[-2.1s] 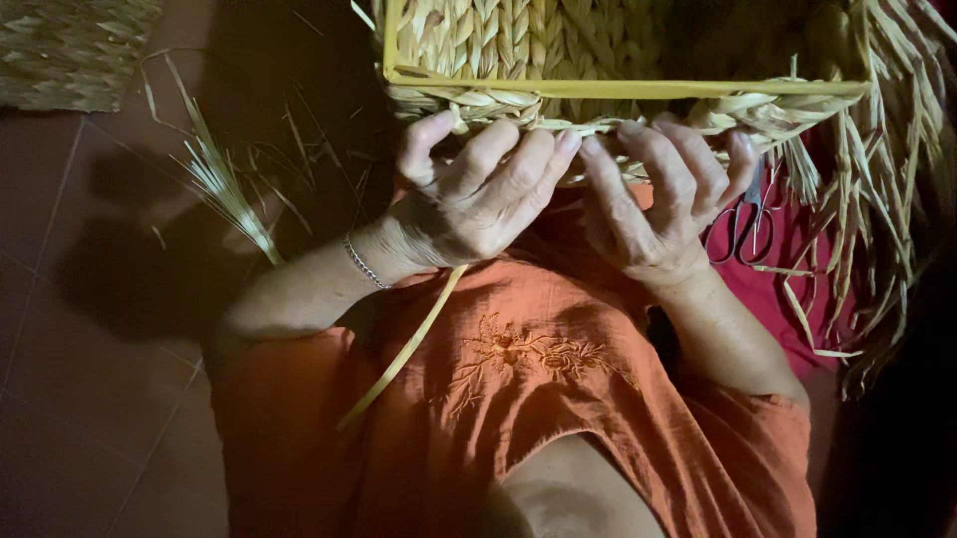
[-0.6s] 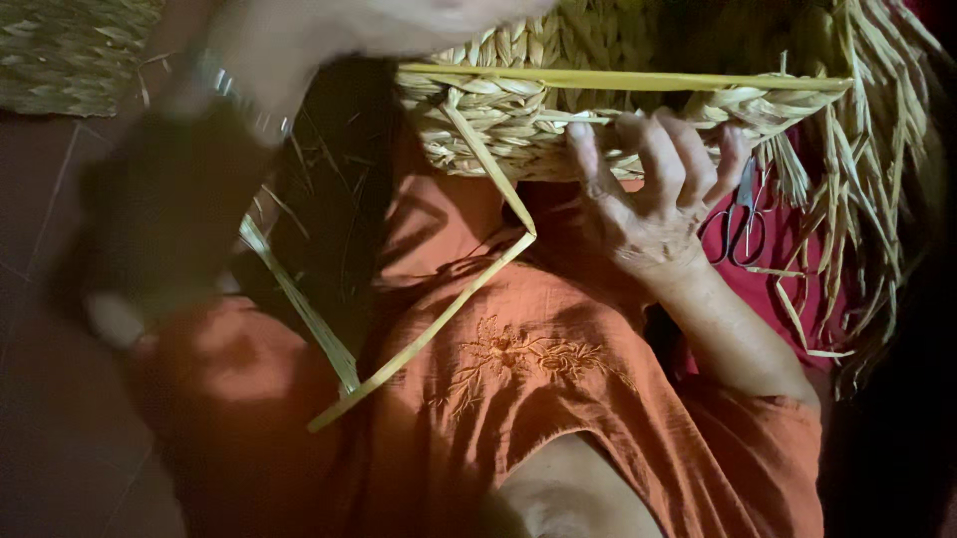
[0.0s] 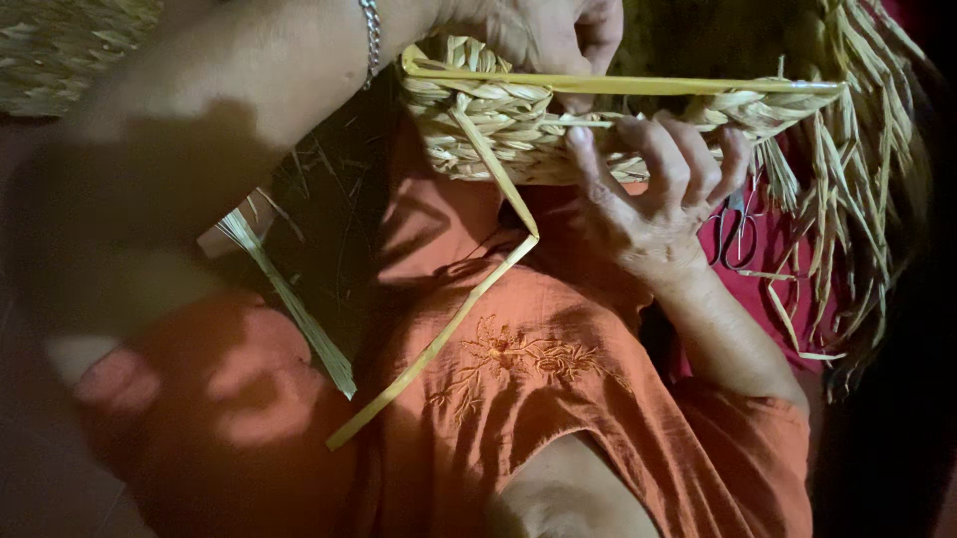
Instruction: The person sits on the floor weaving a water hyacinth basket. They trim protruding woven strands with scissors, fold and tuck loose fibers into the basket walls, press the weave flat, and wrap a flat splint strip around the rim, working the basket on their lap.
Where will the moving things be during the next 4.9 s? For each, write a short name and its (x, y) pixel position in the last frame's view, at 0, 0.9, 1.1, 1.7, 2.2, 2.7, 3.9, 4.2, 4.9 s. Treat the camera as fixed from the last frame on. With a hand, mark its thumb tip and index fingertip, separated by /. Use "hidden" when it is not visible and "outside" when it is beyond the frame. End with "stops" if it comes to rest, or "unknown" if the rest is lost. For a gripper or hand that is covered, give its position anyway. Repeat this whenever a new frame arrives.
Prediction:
woven water hyacinth basket: (621, 75) (680, 14) (678, 14) (674, 12) (676, 25) (678, 6) outside outside outside
long flat hyacinth strand: (505, 265) (505, 265) (505, 265) (505, 265) (505, 265) (236, 154) outside outside (321, 52)
left hand: (580, 115)/(569, 96) (522, 20)/(519, 13) (487, 23)/(488, 27) (485, 32)/(485, 26) (528, 115)/(542, 94) (422, 59)/(428, 49) (398, 21)/outside outside outside/(431, 3)
right hand: (603, 166)/(574, 127) (556, 107)/(557, 60) (547, 93)/(536, 44) (562, 88)/(522, 21) (607, 112)/(647, 63) (617, 56)/outside (624, 50)/outside (624, 49)/outside outside

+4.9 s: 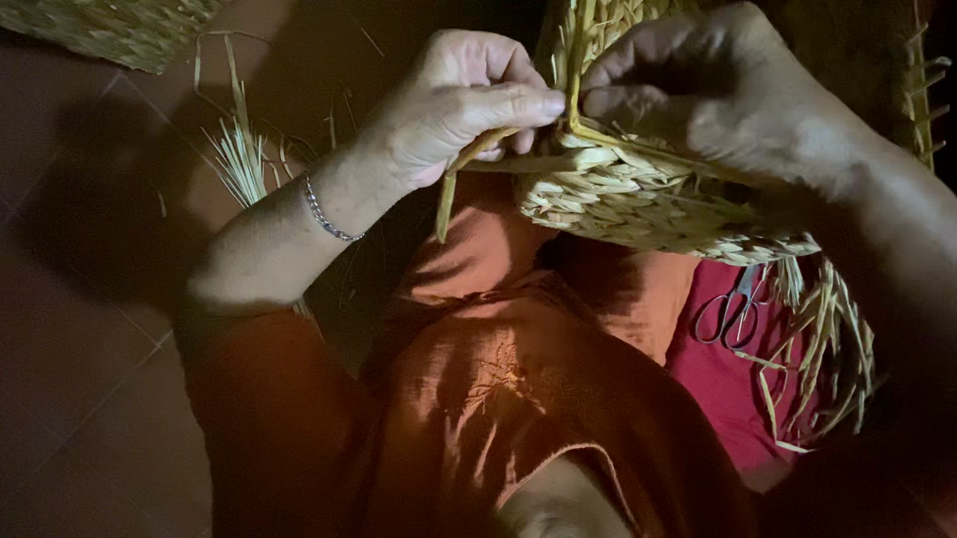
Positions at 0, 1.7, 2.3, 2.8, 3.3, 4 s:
woven water hyacinth basket: (725, 120) (726, 133) (722, 141) (716, 145) (715, 156) (705, 168)
long flat hyacinth strand: (471, 149) hidden (495, 164) (681, 84) (719, 111) (774, 150)
left hand: (550, 104)/(535, 110) (542, 78)/(584, 59) (495, 122)/(519, 94) (572, 233)/(606, 105) (579, 158)/(623, 106) (596, 177)/(609, 139)

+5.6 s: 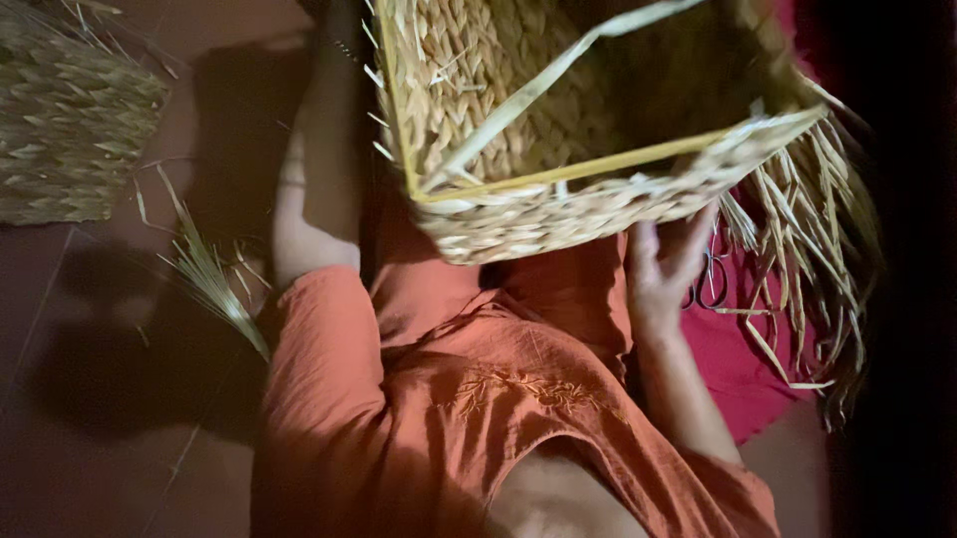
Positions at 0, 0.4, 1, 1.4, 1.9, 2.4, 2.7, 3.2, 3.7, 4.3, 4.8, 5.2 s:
woven water hyacinth basket: (583, 112) (553, 82) (507, 85) (526, 75) (545, 70) (542, 71) (538, 78) (553, 89) (558, 82) (544, 107) stops
right hand: (643, 216)/(715, 178) (685, 94)/(723, 75) (695, 60)/(688, 60) (725, 99)/(805, 62) (709, 107)/(746, 46) (719, 108)/(737, 55) (711, 106)/(732, 59) (722, 105)/(743, 58) (659, 103)/(680, 53) (646, 125)/(640, 68) (615, 134)/(608, 80) (618, 134)/(613, 60)

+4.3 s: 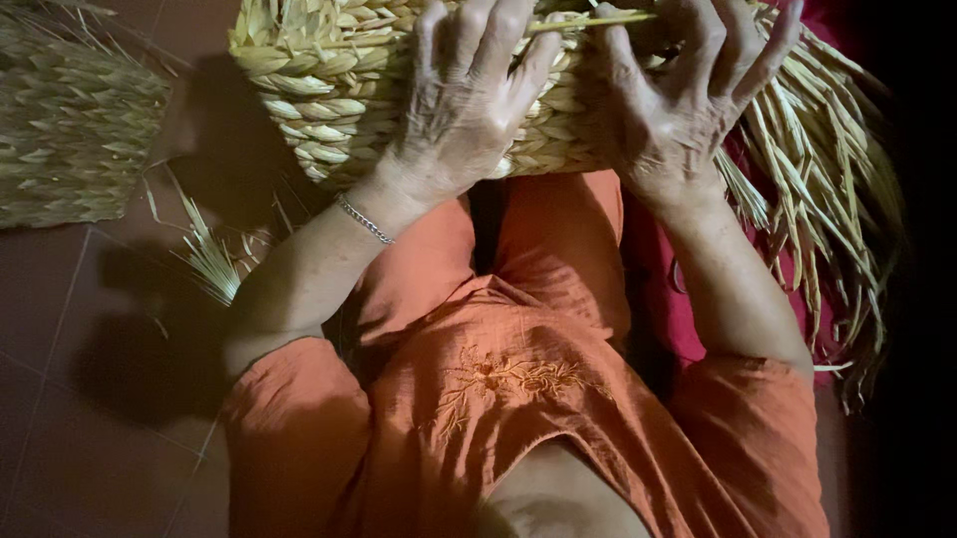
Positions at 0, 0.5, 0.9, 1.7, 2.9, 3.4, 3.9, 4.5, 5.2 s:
woven water hyacinth basket: (501, 67) (509, 67) (505, 71) (518, 63) (510, 69) (507, 55) (506, 48) (519, 57) (522, 57)
left hand: (516, 82)/(539, 33) (522, 74)/(538, 35) (497, 45)/(508, 21) (403, 39)/outside (402, 76)/(407, 41) (334, 56)/(312, 41) (356, 68)/(353, 52) (363, 99)/(366, 64) (408, 98)/(375, 42)
right hand: (618, 81)/(604, 13) (586, 93)/(568, 30) (590, 94)/(573, 6) (547, 85)/(531, 43) (502, 87)/(464, 50) (489, 76)/(453, 32) (481, 80)/(432, 36) (492, 90)/(449, 45) (450, 95)/(409, 51)

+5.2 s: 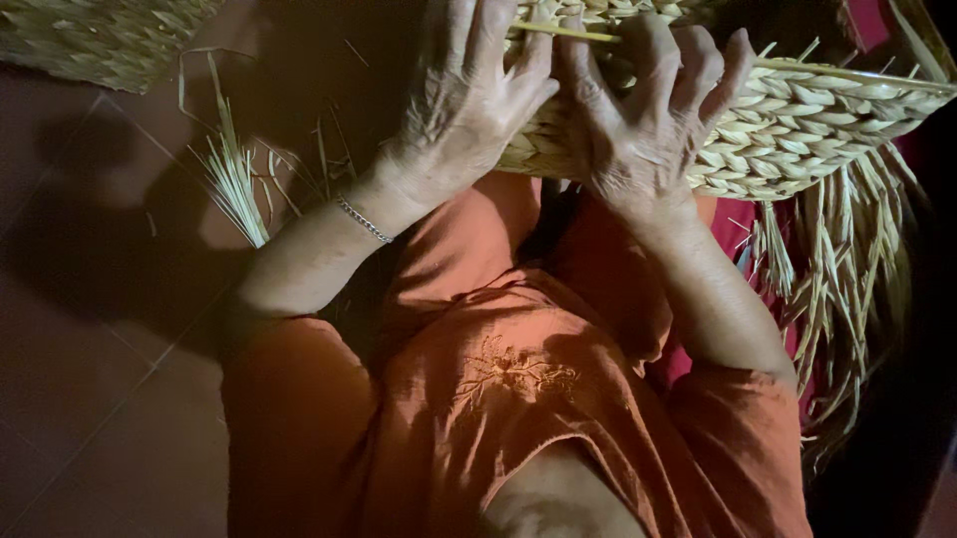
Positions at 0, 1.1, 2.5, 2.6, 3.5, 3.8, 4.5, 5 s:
woven water hyacinth basket: (688, 82) hidden (616, 40) (623, 44) (760, 39) (735, 73) (663, 117) (638, 118)
right hand: (590, 95)/(578, 38) (714, 145)/(781, 134) (692, 204)/(734, 168) (709, 199)/(760, 160) (850, 136)/(888, 83) (881, 121)/(876, 72) (794, 144)/(757, 104) (787, 103)/(755, 74)

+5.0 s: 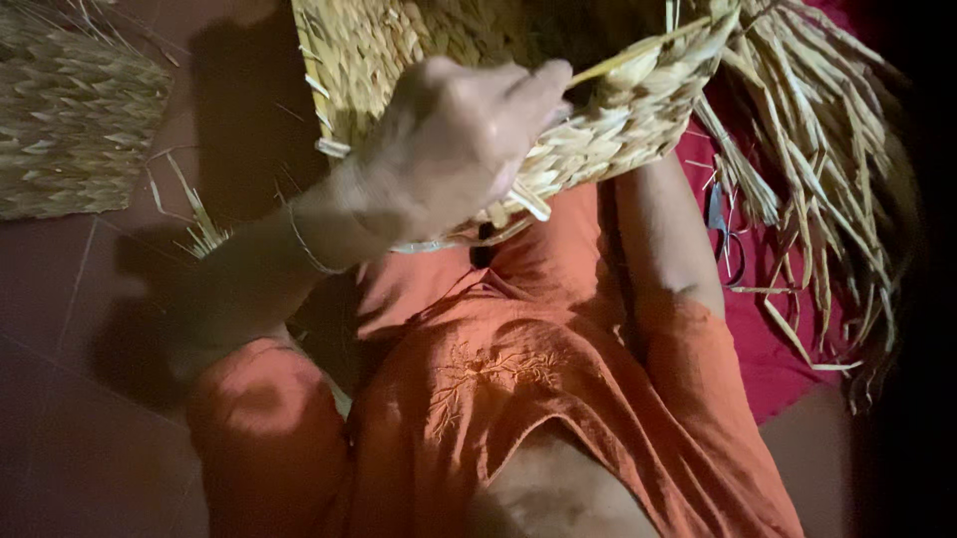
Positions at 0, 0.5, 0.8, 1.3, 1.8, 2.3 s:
woven water hyacinth basket: (516, 90) (529, 94) (540, 99) (542, 129) (546, 130) (559, 134)
long flat hyacinth strand: (501, 235) (501, 235) (501, 235) (568, 261) (721, 294) (487, 239)
left hand: (553, 98)/(566, 69) (471, 189)/(478, 134) (515, 174)/(518, 125) (487, 209)/(499, 146) (522, 219)/(480, 168) (550, 124)/(545, 112)
right hand: (680, 20)/(644, 2) (692, 12)/outside (760, 51)/(733, 34) (605, 189)/(618, 184) (776, 253)/(740, 266) (550, 234)/(578, 209)

